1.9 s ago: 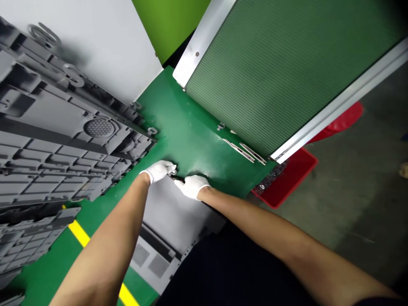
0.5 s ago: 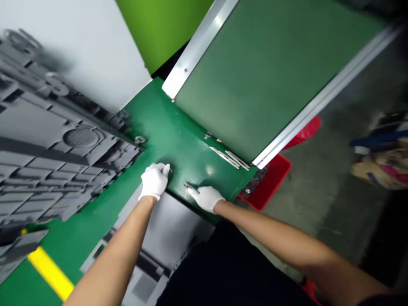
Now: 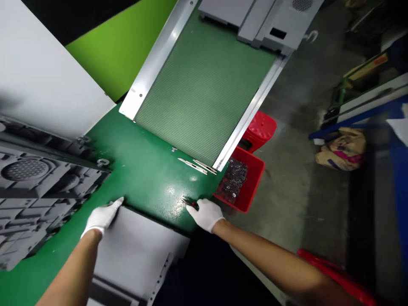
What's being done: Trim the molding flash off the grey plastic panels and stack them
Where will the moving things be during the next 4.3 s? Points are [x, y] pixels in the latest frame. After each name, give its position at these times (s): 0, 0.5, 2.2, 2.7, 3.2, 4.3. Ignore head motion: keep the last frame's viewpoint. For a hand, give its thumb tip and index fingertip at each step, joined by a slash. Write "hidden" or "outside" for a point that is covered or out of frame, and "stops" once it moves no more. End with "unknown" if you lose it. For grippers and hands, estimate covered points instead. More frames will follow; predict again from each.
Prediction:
slim silver utility knife: [193, 166] hidden outside hidden hidden hidden
right hand: [188, 206]/[198, 209] [191, 169]/[190, 171] outside unknown

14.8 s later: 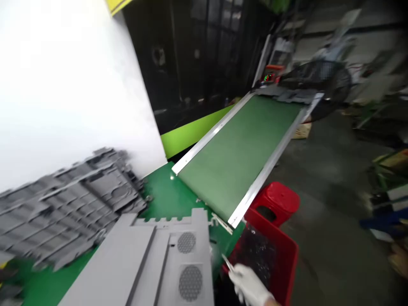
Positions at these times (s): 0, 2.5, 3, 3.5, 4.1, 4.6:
black-handled cutting pliers: hidden [204, 284] [204, 279] [212, 281] [224, 283] [174, 242]
slim silver utility knife: [228, 263] [198, 225] stops
right hand: [224, 267]/[226, 277] [203, 286]/[210, 298] [202, 284]/[213, 293] unknown

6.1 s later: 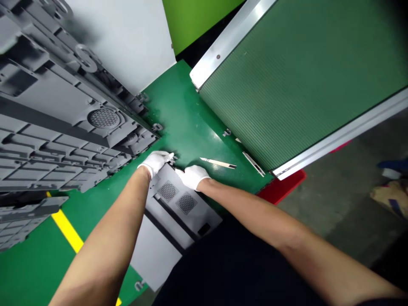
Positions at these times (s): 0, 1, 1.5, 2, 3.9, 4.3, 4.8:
grey plastic panel: [161, 229] [161, 227] [160, 226] [185, 239] [181, 244] [182, 245] [182, 239]
black-handled cutting pliers: [179, 169] [252, 206] [241, 214] [224, 210] [220, 206] [220, 207] [236, 207]
right hand: [175, 170]/[187, 179] [252, 204]/[251, 221] [241, 216]/[246, 227] [224, 216]/[227, 215] [219, 213]/[225, 213] [220, 214]/[225, 214] [235, 209]/[235, 222]

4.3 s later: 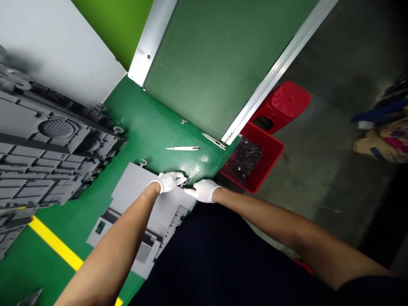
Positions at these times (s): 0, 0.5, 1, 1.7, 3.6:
grey plastic panel: [143, 221] [143, 216] [143, 216] [132, 206] [129, 209]
black-handled cutting pliers: [188, 187] [202, 184] [208, 188] [149, 168] [146, 166]
left hand: [188, 180]/[182, 185] [202, 174]/[198, 179] unknown
right hand: [186, 192]/[196, 193] [199, 185]/[205, 197] [207, 190]/[210, 200] [146, 170]/[157, 175] [142, 168]/[155, 174]

